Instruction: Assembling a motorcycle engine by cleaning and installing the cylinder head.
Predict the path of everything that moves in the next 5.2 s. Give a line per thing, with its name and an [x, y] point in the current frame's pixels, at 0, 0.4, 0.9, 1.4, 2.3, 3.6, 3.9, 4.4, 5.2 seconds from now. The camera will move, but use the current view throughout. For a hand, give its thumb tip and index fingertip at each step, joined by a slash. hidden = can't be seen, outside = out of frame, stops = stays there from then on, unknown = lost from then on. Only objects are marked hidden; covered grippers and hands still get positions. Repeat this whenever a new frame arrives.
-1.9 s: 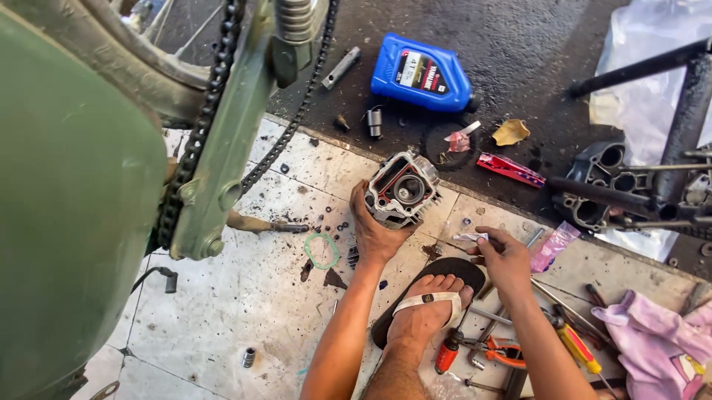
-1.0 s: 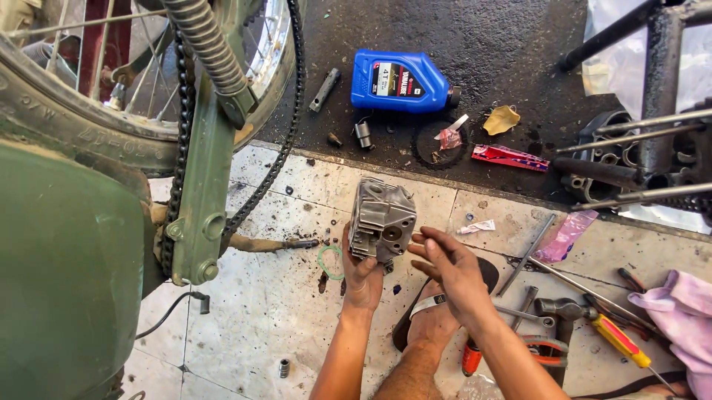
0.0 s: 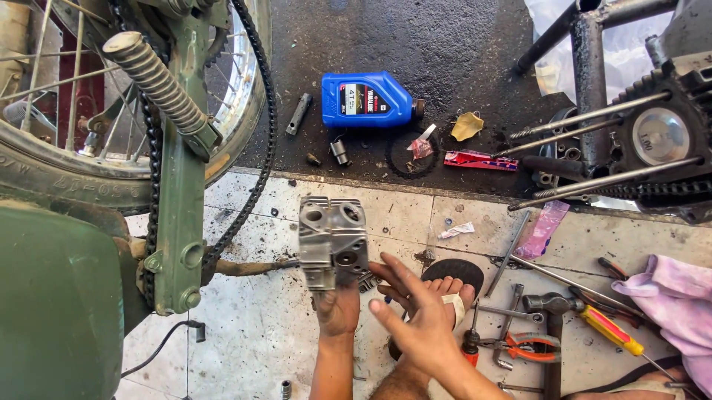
silver cylinder head: [333, 243] [389, 263] [449, 260] [441, 276] [410, 264] [337, 271] [341, 279] [348, 275] [365, 266]
left hand: [338, 294]/[315, 244] [403, 296]/[347, 296] [415, 342]/[377, 267] [400, 287]/[425, 274] [394, 304]/[369, 248] [331, 273]/[365, 244] [335, 280]/[363, 255] [319, 287]/[347, 256] [429, 298]/[414, 286]
right hand: [376, 309]/[383, 254] [450, 216]/[390, 227] [501, 199]/[427, 216] [487, 205]/[437, 232] [517, 253]/[485, 233] [430, 277]/[428, 251] [422, 277]/[418, 254] [421, 273]/[419, 249] [418, 259]/[411, 236]

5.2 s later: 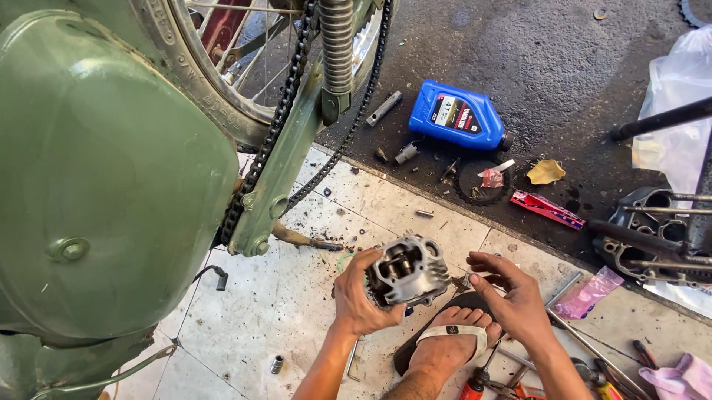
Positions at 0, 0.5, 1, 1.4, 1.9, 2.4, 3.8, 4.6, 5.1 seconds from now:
silver cylinder head: [407, 271] [418, 277] [392, 272] [408, 264] [410, 268] [425, 274] stops
dark metal rocker arm: [448, 171] [448, 171] [449, 170] [449, 170] [475, 220] [458, 264] [455, 241] [444, 249] hidden
left hand: [464, 323]/[451, 306] [421, 301]/[398, 258] [396, 297]/[376, 256] [410, 293]/[393, 247] [410, 299]/[397, 253] [426, 302]/[417, 255] [418, 295]/[420, 246] stops
right hand: [473, 282]/[471, 258] [474, 266]/[473, 249] [462, 169]/[452, 159] [462, 166]/[459, 161] [480, 233]/[478, 220] [477, 261]/[468, 260] [458, 250]/[459, 229] [464, 253]/[452, 247] [451, 259]/[442, 265]

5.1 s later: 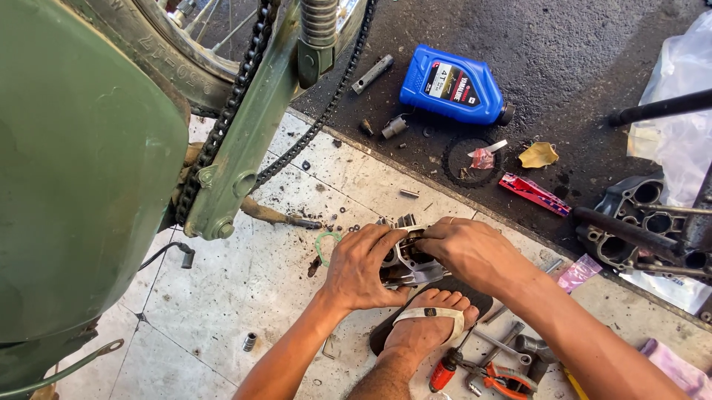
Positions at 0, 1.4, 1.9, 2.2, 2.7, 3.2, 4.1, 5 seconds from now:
silver cylinder head: [411, 258] [412, 257] [408, 261] [393, 257] [420, 250] [423, 258] [430, 259] [439, 259]
short steel pin: [408, 193] [408, 193] [408, 193] [416, 197] [432, 204] [449, 214] hidden hidden
left hand: [406, 283]/[407, 229] [407, 283]/[407, 232] [407, 290]/[391, 241] [390, 290]/[372, 241] [412, 283]/[405, 238] [416, 291]/[412, 250] [425, 294]/[414, 243] [431, 298]/[425, 242]
right hand: [437, 247]/[428, 253] [439, 250]/[425, 246] [432, 200]/[425, 189] [411, 190]/[412, 186] [438, 209]/[430, 195] [447, 227]/[441, 211] [450, 243]/[443, 223] [482, 261]/[456, 229]

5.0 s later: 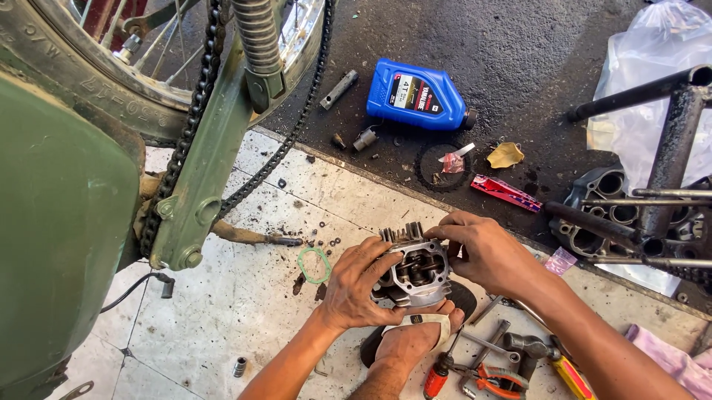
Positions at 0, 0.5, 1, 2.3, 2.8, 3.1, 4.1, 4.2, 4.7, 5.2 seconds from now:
silver cylinder head: [414, 268] [419, 269] [418, 259] [414, 254] [429, 282] outside outside outside outside outside
red-handled screwdriver: [437, 376] [437, 376] [437, 376] [437, 376] [437, 376] [437, 376] hidden outside outside hidden
left hand: [410, 307]/[399, 252] [414, 304]/[408, 258] [415, 295]/[399, 243] [409, 283]/[392, 226] [410, 309]/[414, 245] outside/[491, 332] outside outside outside outside
right hand: [455, 266]/[428, 236] [464, 262]/[437, 239] [462, 292]/[423, 224] [498, 289]/[497, 248] [529, 367]/[532, 352] [484, 353]/[487, 337] outside outside outside unknown

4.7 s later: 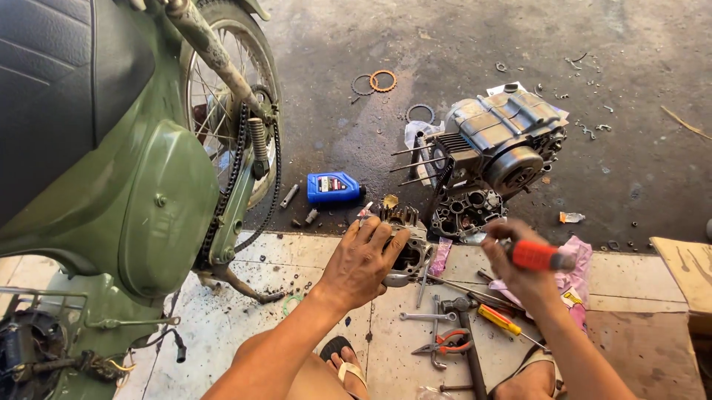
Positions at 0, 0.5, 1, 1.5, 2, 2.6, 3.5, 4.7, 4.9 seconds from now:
silver cylinder head: [405, 244] [428, 250] [437, 243] [414, 222] [375, 227] [352, 222] [331, 235] [360, 247] [358, 232]
red-handled screwdriver: [534, 257] [481, 178] [507, 156] [518, 228] [486, 249] [460, 247] [424, 305] stops
left hand: [377, 276]/[403, 231] [406, 262]/[434, 241] [415, 257]/[444, 232] [407, 262]/[386, 193] [337, 252]/[355, 215] [293, 224]/[323, 199] [267, 232]/[295, 211] [289, 242]/[321, 221] [294, 236]/[326, 211]
right hand: [481, 245]/[489, 232] [457, 188]/[459, 187] [486, 168]/[478, 181] [498, 229]/[490, 232] [454, 271]/[438, 218] [429, 267]/[423, 215] [407, 257]/[408, 242] [405, 292]/[417, 240] [396, 313]/[398, 230]

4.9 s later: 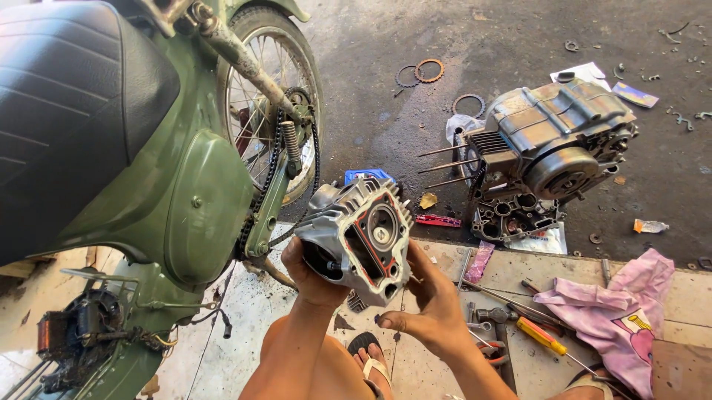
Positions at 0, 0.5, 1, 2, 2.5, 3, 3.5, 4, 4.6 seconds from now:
silver cylinder head: [356, 241] [371, 200] [383, 188] [400, 178] [399, 182] [402, 182] [402, 182] [398, 182] [409, 173]
left hand: [294, 241]/[327, 218] [323, 192]/[353, 193] [354, 187]/[360, 176] [391, 169]/[384, 159] [393, 172]/[384, 161] [390, 174]/[382, 163] [392, 171]/[383, 162] [395, 165]/[384, 159] [395, 162]/[387, 155]
right hand: [381, 326]/[400, 240] [393, 254]/[399, 206] [412, 215]/[402, 187] [418, 214]/[412, 184] [420, 216]/[412, 184] [419, 218]/[418, 185] [419, 218]/[414, 186] [413, 220]/[412, 191] [447, 196]/[442, 189]

